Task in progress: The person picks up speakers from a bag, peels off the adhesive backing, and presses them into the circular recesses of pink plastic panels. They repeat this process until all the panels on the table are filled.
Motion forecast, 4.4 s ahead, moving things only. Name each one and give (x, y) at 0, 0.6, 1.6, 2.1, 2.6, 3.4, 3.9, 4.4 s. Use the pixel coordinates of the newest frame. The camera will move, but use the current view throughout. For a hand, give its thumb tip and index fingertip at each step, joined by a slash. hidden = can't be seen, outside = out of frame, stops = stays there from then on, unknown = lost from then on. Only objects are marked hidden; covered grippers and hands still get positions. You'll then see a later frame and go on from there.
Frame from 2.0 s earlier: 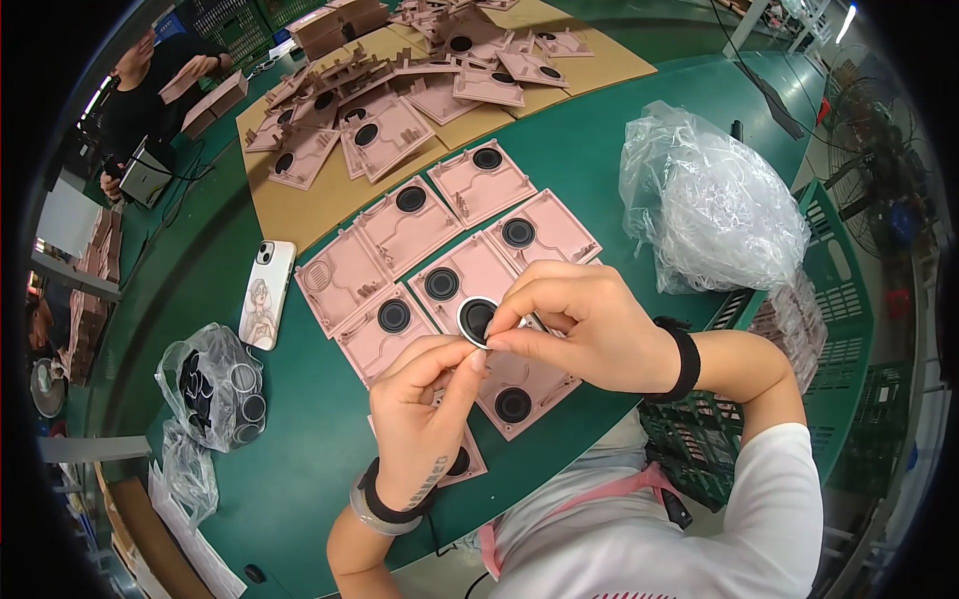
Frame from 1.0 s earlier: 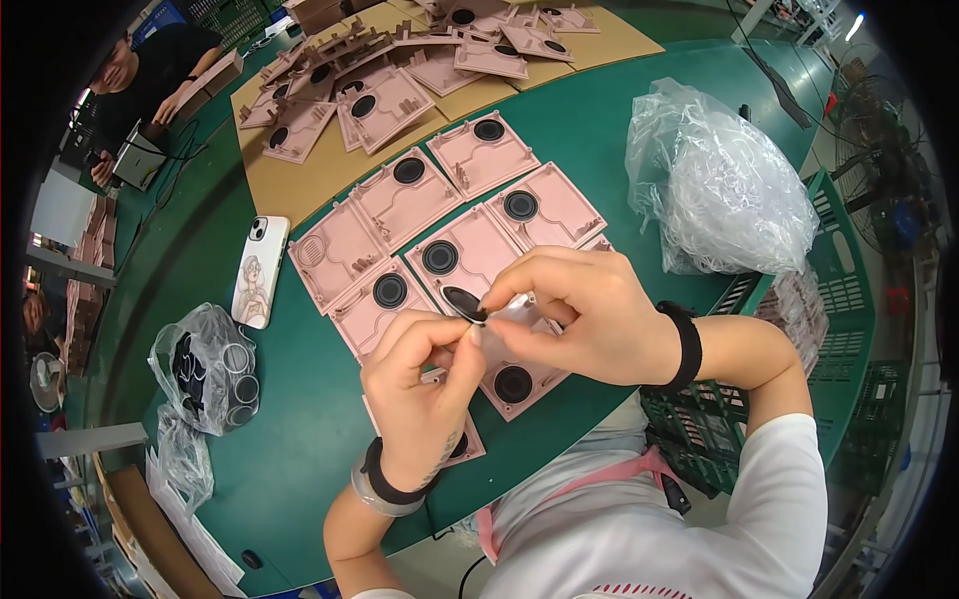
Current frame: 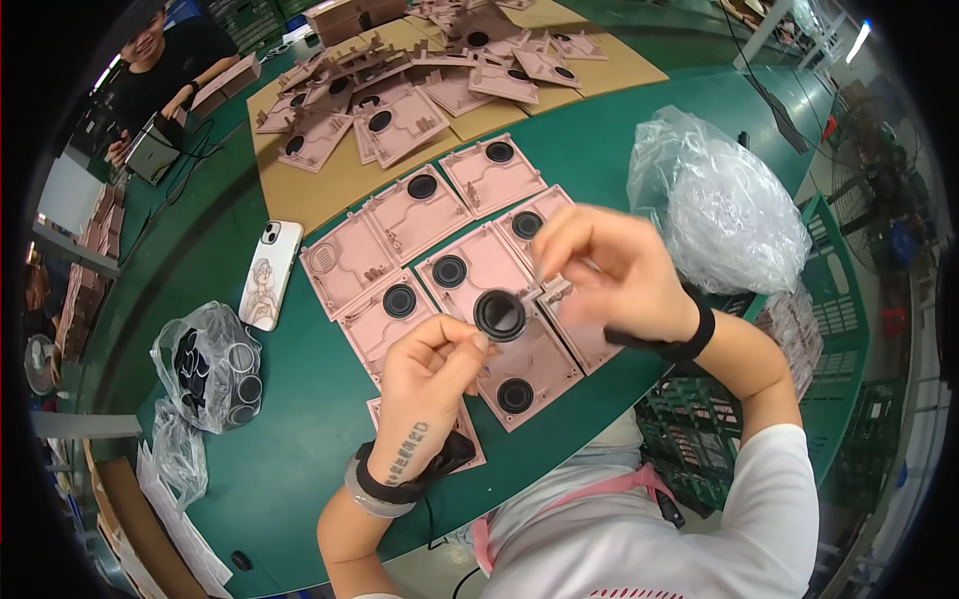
black round speaker disc: (499, 314) (457, 269) (329, 251) (327, 254) (329, 252) (321, 258) stops
left hand: (481, 339)/(488, 343) (419, 315)/(381, 280) (392, 302)/(369, 296) (388, 303)/(368, 294) (391, 298)/(360, 286) (345, 277)/(324, 257) (346, 275)/(325, 253) (221, 237)/(236, 226)
right hand: (569, 303)/(552, 270) (488, 261)/(490, 247) (340, 242)/(352, 237) (338, 251)/(352, 238) (341, 242)/(345, 234) (667, 280)/(640, 269) (739, 136)/(734, 126) (720, 199)/(713, 184)

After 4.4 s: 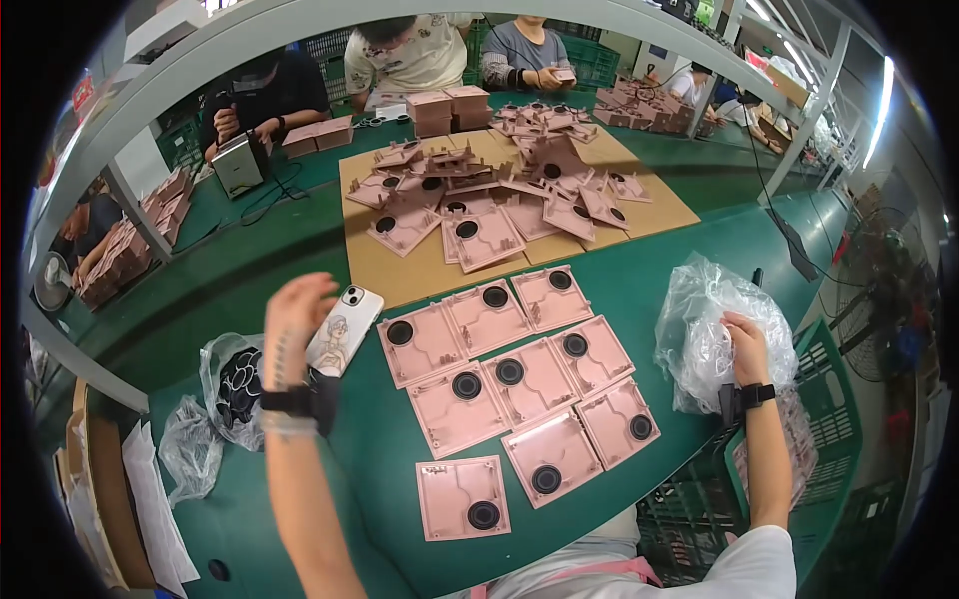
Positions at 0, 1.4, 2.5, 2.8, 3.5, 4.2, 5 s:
left hand: (315, 280)/(326, 276) (224, 301)/(215, 305) (218, 276)/(228, 281) (226, 289)/(233, 296) (220, 304)/(227, 306) (164, 338)/(173, 338) (154, 348)/(163, 348)
right hand: (731, 329)/(726, 316) (737, 314)/(724, 293) (757, 342)/(737, 308) (762, 328)/(746, 313) (739, 359)/(726, 360) (670, 434)/(656, 438) (636, 434)/(625, 436)

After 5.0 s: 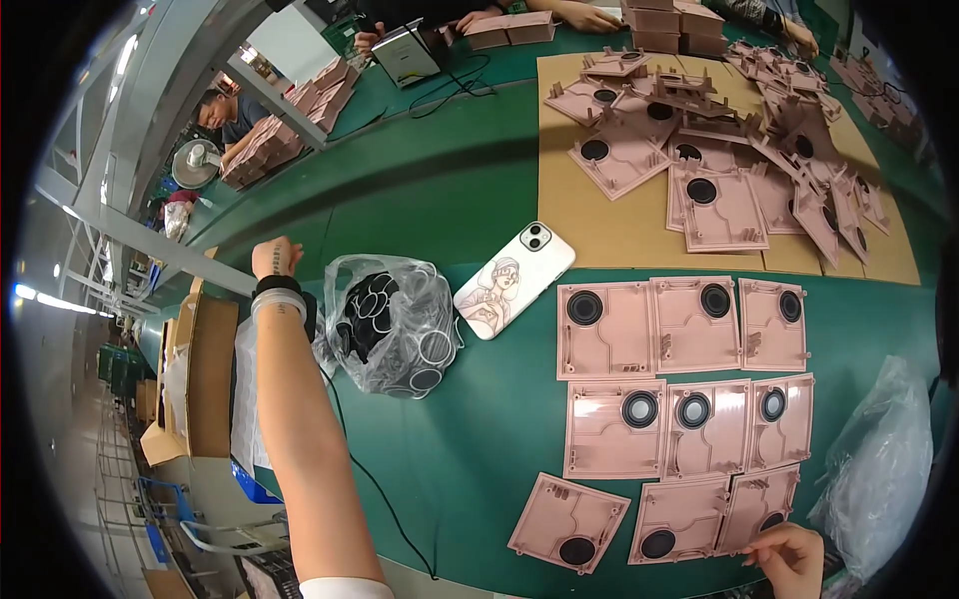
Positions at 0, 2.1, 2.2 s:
left hand: (282, 242)/(292, 243) (372, 307)/(372, 284) (372, 313)/(374, 287)
right hand: (761, 552)/(751, 548) (760, 539)/(756, 529) (760, 539)/(756, 530)

